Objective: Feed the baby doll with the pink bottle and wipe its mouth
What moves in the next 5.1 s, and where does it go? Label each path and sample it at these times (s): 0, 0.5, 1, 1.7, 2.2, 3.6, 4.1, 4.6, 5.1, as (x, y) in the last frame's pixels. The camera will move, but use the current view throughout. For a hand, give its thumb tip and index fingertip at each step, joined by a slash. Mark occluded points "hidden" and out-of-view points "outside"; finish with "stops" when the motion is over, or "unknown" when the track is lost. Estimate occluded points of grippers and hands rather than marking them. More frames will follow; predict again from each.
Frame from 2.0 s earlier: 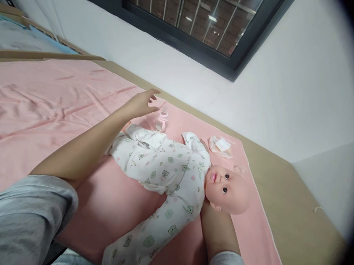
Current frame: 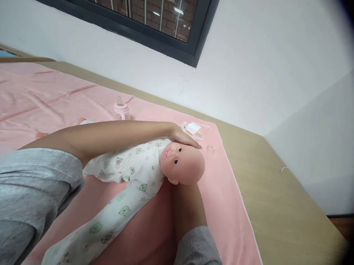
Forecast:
baby doll in white patterned pajamas: (141, 162) (141, 164) (143, 164) (128, 150) stops
white folded tissue: (193, 128) (193, 128) (193, 128) (193, 128) (197, 131) (168, 138) (175, 164) (177, 167) (178, 166)
left hand: (200, 152)/(200, 156) (201, 156)/(201, 160) (203, 164)/(200, 162) (203, 143)/(204, 145) (175, 141)/(182, 113) (154, 132)/(153, 133) (166, 160)/(167, 160) (168, 160)/(172, 167) (168, 158)/(173, 166)

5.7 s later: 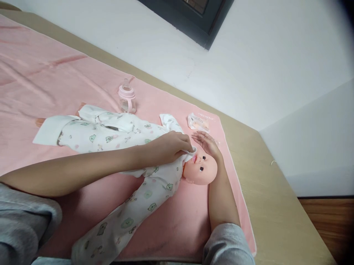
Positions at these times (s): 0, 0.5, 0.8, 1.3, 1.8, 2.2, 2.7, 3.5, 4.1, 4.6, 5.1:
left hand: (184, 148)/(191, 156) (179, 147)/(190, 155) (177, 146)/(190, 154) (180, 146)/(194, 154) (185, 151)/(196, 160) (185, 150)/(196, 159) (182, 149)/(195, 157) (185, 158)/(191, 162) (188, 157)/(184, 161) (185, 153)/(186, 157) (185, 151)/(189, 156)

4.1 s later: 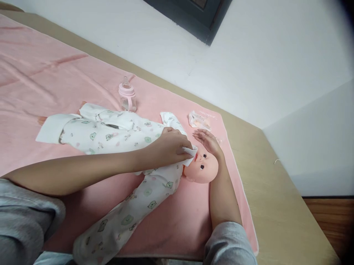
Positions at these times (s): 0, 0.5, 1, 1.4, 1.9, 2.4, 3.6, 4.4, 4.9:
left hand: (188, 155)/(184, 159) (185, 150)/(186, 155) (185, 149)/(189, 154) (182, 147)/(192, 153) (183, 150)/(197, 158) (181, 148)/(196, 156) (189, 156)/(194, 162) (193, 157)/(191, 161) (194, 156)/(193, 160)

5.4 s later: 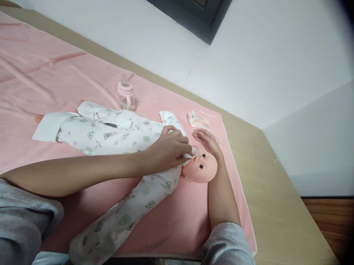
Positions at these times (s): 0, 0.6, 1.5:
white folded tissue: (191, 155) (191, 151) (194, 149)
left hand: (189, 153)/(189, 158) (187, 149)/(189, 155) (182, 147)/(195, 153)

